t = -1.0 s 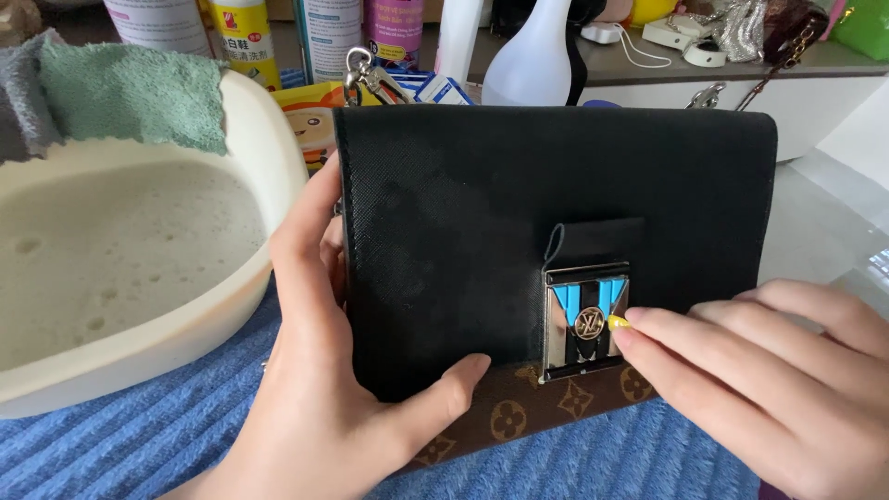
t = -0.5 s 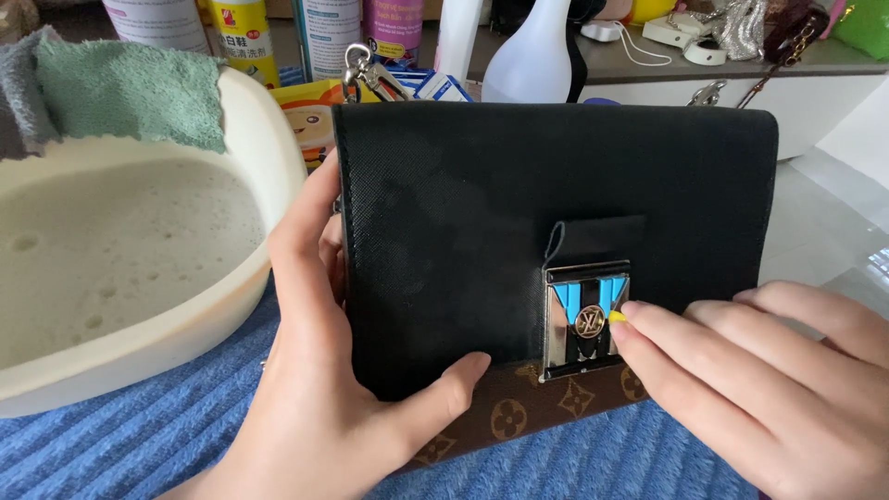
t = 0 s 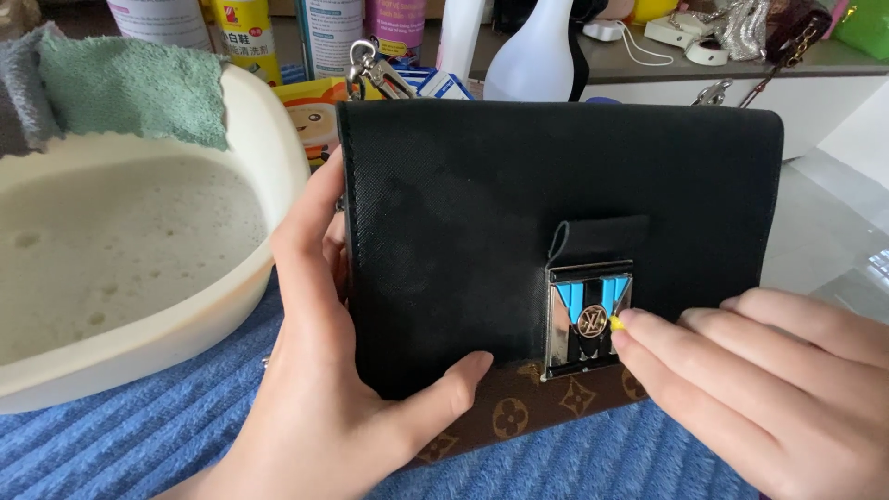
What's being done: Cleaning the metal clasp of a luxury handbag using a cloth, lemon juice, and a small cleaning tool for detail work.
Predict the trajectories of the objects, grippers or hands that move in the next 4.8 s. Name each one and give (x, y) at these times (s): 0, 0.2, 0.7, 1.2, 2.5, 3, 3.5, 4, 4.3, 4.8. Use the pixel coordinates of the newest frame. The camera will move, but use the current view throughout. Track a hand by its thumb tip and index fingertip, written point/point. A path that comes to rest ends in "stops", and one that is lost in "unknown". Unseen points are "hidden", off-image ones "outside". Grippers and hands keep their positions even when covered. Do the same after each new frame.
small yellow lemon piece: (617, 324) (615, 330) (614, 349) (619, 334) (620, 312) (635, 287) (641, 285) (641, 286) (647, 290) (639, 313)
right hand: outside/(639, 343) (668, 466)/(634, 348) outside/(633, 368) outside/(635, 352) (652, 320)/(636, 310) (673, 294)/(648, 293) (668, 276)/(655, 274) (662, 274)/(659, 281) (655, 288)/(672, 295) (650, 321)/(651, 315)

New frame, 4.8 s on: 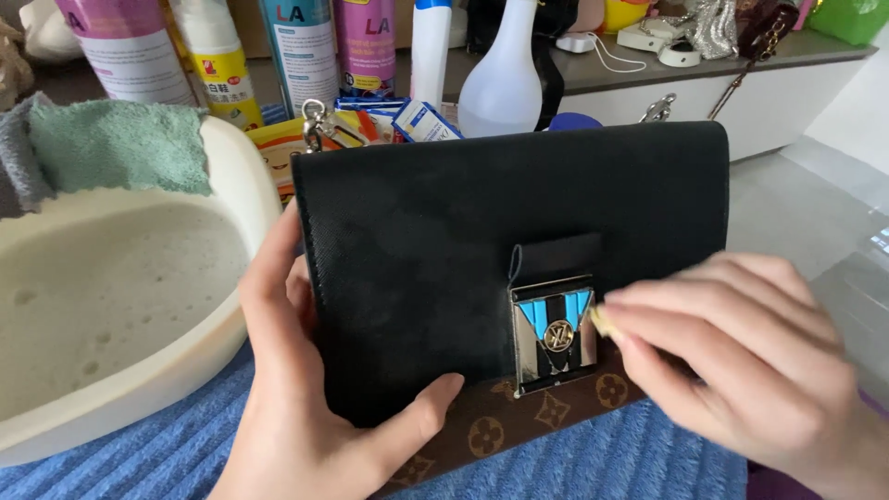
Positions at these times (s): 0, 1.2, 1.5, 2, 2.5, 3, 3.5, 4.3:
small yellow lemon piece: (601, 321) (620, 297) (604, 294) (605, 307) (605, 315) (602, 372) (571, 380) (589, 372)
right hand: (612, 328)/(613, 322) (617, 298)/(632, 309) (608, 296)/(624, 305) (613, 316)/(619, 318) (608, 325)/(618, 326) (598, 378)/(623, 386) (579, 385)/(591, 389) (602, 376)/(605, 373)

